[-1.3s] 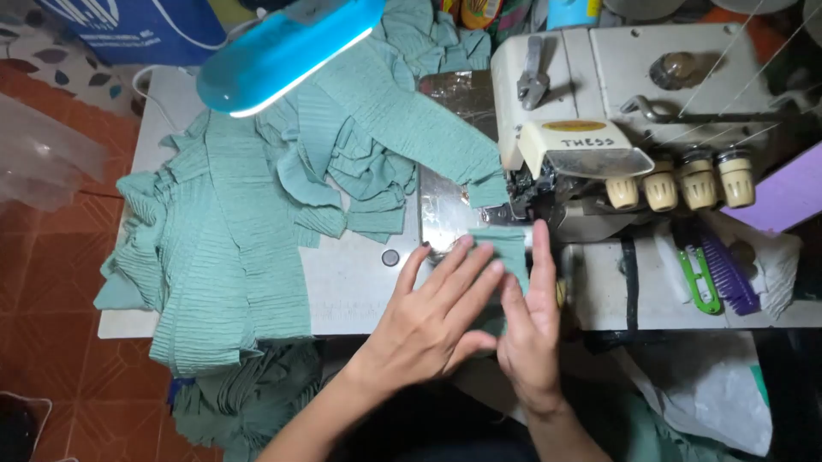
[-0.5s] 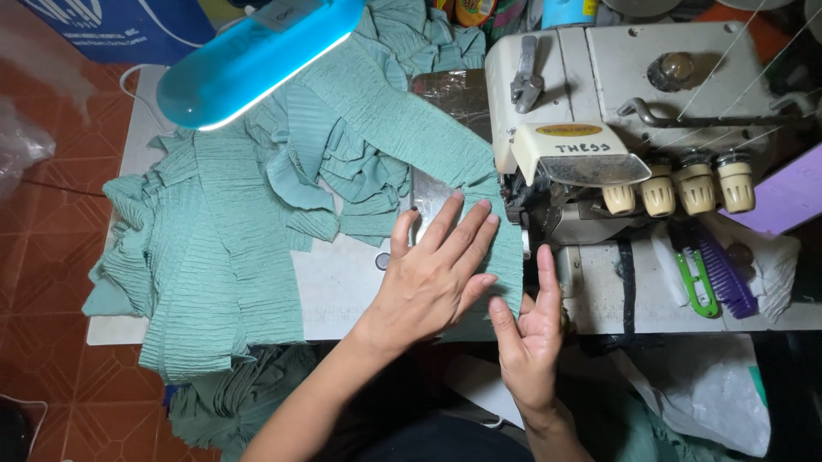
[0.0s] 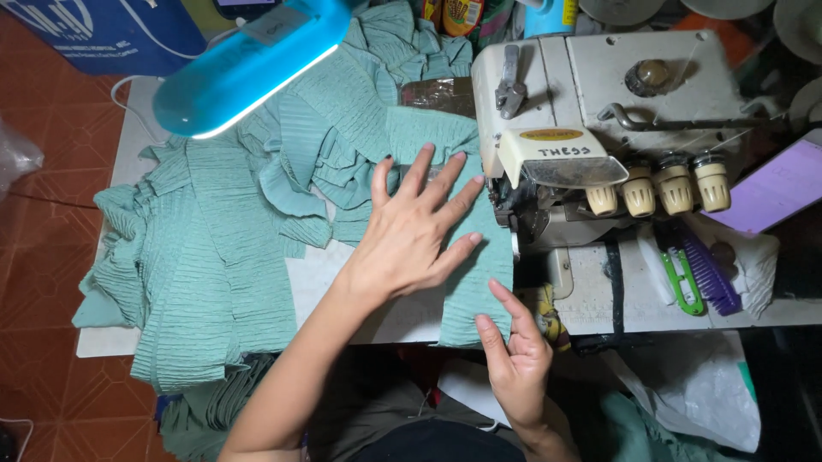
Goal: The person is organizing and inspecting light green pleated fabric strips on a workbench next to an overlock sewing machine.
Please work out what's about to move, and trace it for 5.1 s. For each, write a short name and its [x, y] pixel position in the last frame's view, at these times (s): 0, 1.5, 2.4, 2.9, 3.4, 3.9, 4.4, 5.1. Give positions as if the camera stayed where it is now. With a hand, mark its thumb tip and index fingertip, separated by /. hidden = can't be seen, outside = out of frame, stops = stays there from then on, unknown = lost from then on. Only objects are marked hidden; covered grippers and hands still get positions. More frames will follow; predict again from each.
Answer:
light green pleated fabric strip: [372, 118] hidden [231, 18] hidden hidden hidden hidden hidden
light green pleated fabric strip: [483, 257] [470, 200] [399, 129] [395, 143] stops
light green pleated fabric strip: hidden hidden hidden [180, 273] [225, 271] [364, 342] [444, 318] [384, 326]
left hand: [479, 237]/[480, 177] [357, 39]/[357, 55] [208, 35]/[207, 24] [290, 295]/[264, 293] [296, 362]/[296, 355] outside [271, 326]/[287, 319] [300, 334]/[298, 302]
right hand: [480, 323]/[493, 284] [491, 309]/[509, 275] [491, 262]/[497, 231] [469, 309]/[461, 288] [367, 330]/[335, 326] [312, 230]/[286, 201] [566, 309]/[580, 260] [489, 402]/[472, 345]

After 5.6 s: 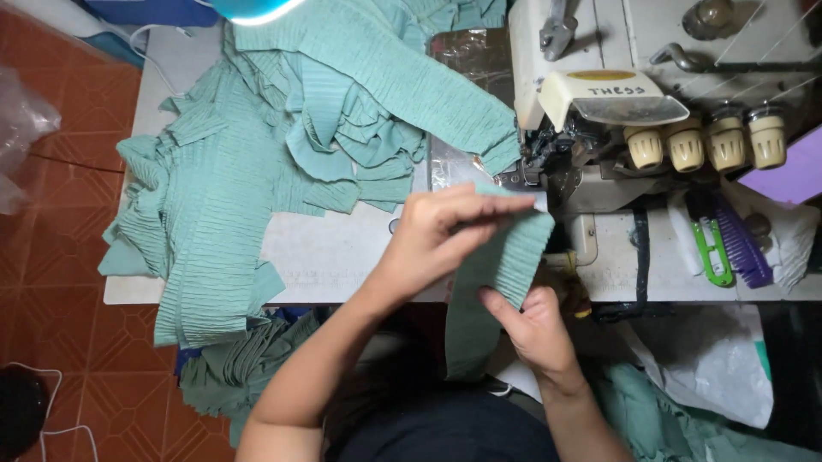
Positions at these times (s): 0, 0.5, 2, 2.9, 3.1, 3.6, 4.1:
light green pleated fabric strip: [426, 92] [426, 92] [374, 23] hidden hidden hidden hidden
light green pleated fabric strip: [495, 276] [499, 261] [507, 207] [500, 167] [497, 143] [493, 108] [470, 85]
left hand: [498, 226]/[525, 203] [493, 206]/[505, 183] [481, 67]/[464, 20] [508, 251]/[506, 188] [508, 228]/[502, 156] [505, 156]/[498, 69] [406, 75]/[416, 36]
right hand: [479, 292]/[477, 303] [475, 315]/[463, 307] [497, 323]/[523, 287] [507, 267]/[528, 231] [509, 248]/[527, 210] [510, 227]/[525, 188] [475, 295]/[484, 252]

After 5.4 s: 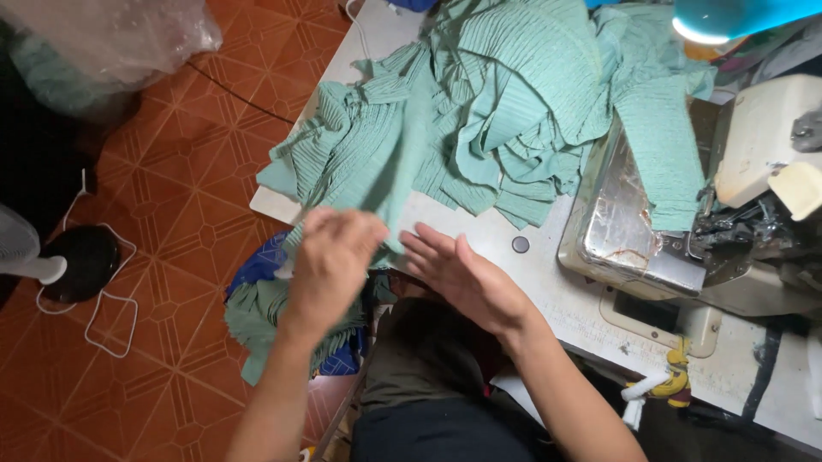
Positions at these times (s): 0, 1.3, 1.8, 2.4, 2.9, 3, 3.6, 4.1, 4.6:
light green pleated fabric strip: [658, 141] [658, 141] [658, 141] [658, 141] [658, 141] [658, 141] [689, 85] [653, 60] [613, 38]
light green pleated fabric strip: [408, 154] [591, 317] [580, 318] [619, 307] [617, 304] [618, 300] [627, 269] [633, 260] [647, 219]
left hand: [385, 232]/[379, 240] [646, 247]/[663, 214] [644, 282]/[654, 237] [657, 299]/[686, 260] [670, 273]/[694, 225] [678, 268]/[698, 209] [688, 186]/[685, 123] [670, 111]/[635, 100] [610, 37]/[611, 72]
right hand: [461, 235]/[413, 227] [547, 389]/[537, 357] [554, 400]/[554, 404] [601, 338]/[619, 303] [597, 351]/[619, 326] [598, 353]/[628, 328] [598, 363]/[636, 340] [609, 363]/[647, 340] [634, 331]/[670, 308]

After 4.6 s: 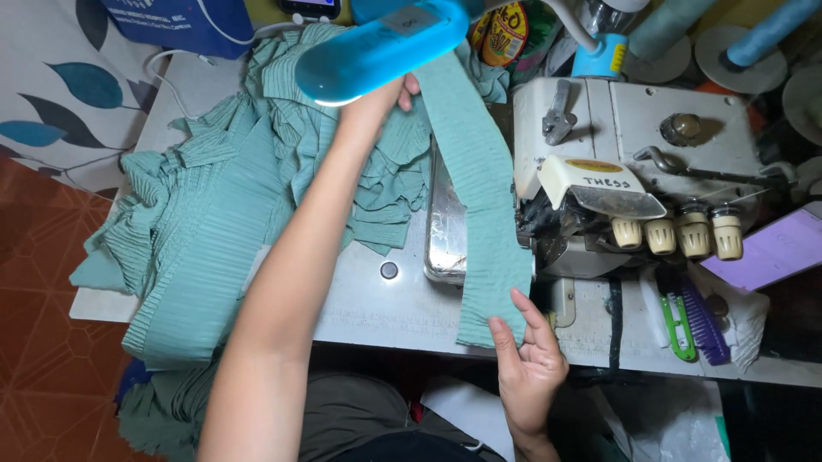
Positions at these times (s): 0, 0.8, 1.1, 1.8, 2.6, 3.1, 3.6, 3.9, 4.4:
light green pleated fabric strip: [399, 59] [318, 36] [302, 28] hidden hidden hidden hidden hidden hidden
light green pleated fabric strip: [491, 212] [466, 158] [447, 139] [431, 154] stops
light green pleated fabric strip: hidden hidden hidden [186, 249] [318, 299] [409, 363] [456, 347] [466, 333] [494, 302]
light green pleated fabric strip: hidden hidden hidden hidden hidden [324, 281] [376, 315] stops
left hand: [404, 57]/[414, 89] outside [266, 7]/[277, 11] [238, 305]/[179, 311] [377, 390]/[371, 400] [363, 354]/[383, 341] [493, 255]/[465, 254] [512, 247]/[476, 244] [491, 289]/[502, 273]
right hand: [493, 324]/[518, 292] [511, 280]/[515, 253] [511, 277]/[520, 248] [478, 308]/[472, 291] [353, 387]/[338, 338] [451, 374]/[430, 368] [451, 387]/[448, 354] [474, 356]/[444, 352] [468, 364]/[457, 364]

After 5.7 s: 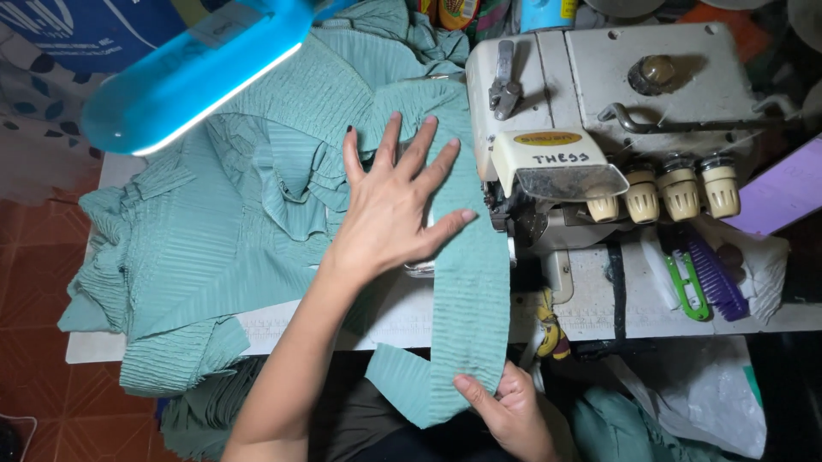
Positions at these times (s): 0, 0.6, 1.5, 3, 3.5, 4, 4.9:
light green pleated fabric strip: [385, 100] [345, 86] hidden hidden hidden hidden hidden
light green pleated fabric strip: [471, 289] [470, 259] [452, 180] [427, 136] stops
light green pleated fabric strip: [401, 379] [401, 379] [293, 304] [478, 312] [464, 322] [473, 312] [474, 300]
left hand: [471, 214]/[456, 141] [405, 139]/[390, 95] [260, 299]/[260, 297] [466, 337]/[484, 286] [469, 260]/[476, 236] [477, 223]/[475, 182] [487, 254]/[476, 214]
right hand: [461, 379]/[454, 356] [469, 356]/[485, 318] [487, 293]/[493, 258] [453, 363]/[470, 310] [465, 368]/[459, 351] [470, 381]/[463, 363] [467, 375]/[466, 354]

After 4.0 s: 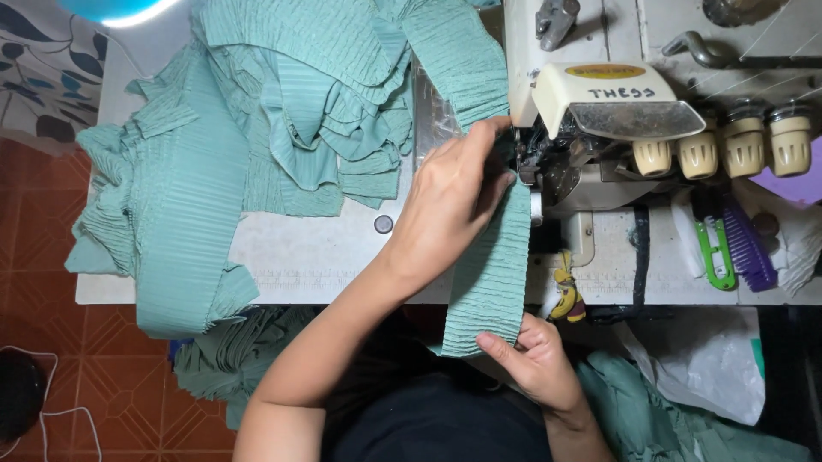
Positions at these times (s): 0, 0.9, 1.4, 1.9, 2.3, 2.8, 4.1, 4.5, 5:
light green pleated fabric strip: [460, 58] [460, 58] [460, 58] outside outside stops
light green pleated fabric strip: [492, 269] [494, 257] [495, 225] [494, 219] [497, 198] [485, 177] [451, 105] stops
light green pleated fabric strip: hidden hidden hidden hidden [181, 213] [181, 213] [181, 213] [181, 213] [191, 198]
left hand: [506, 174]/[509, 127] [515, 208]/[505, 164] [503, 155]/[493, 77] [470, 92]/[462, 40] [505, 297]/[508, 239] [500, 237]/[497, 148] [324, 184]/[306, 172] [191, 269]/[174, 282] [220, 288]/[189, 298]
right hand: [481, 339]/[475, 321] [479, 333]/[478, 312] [485, 328]/[534, 279] [484, 328]/[520, 285] [497, 308]/[530, 264] [498, 264]/[519, 224] [479, 283]/[471, 261] [412, 299]/[400, 281] [316, 325]/[298, 312]

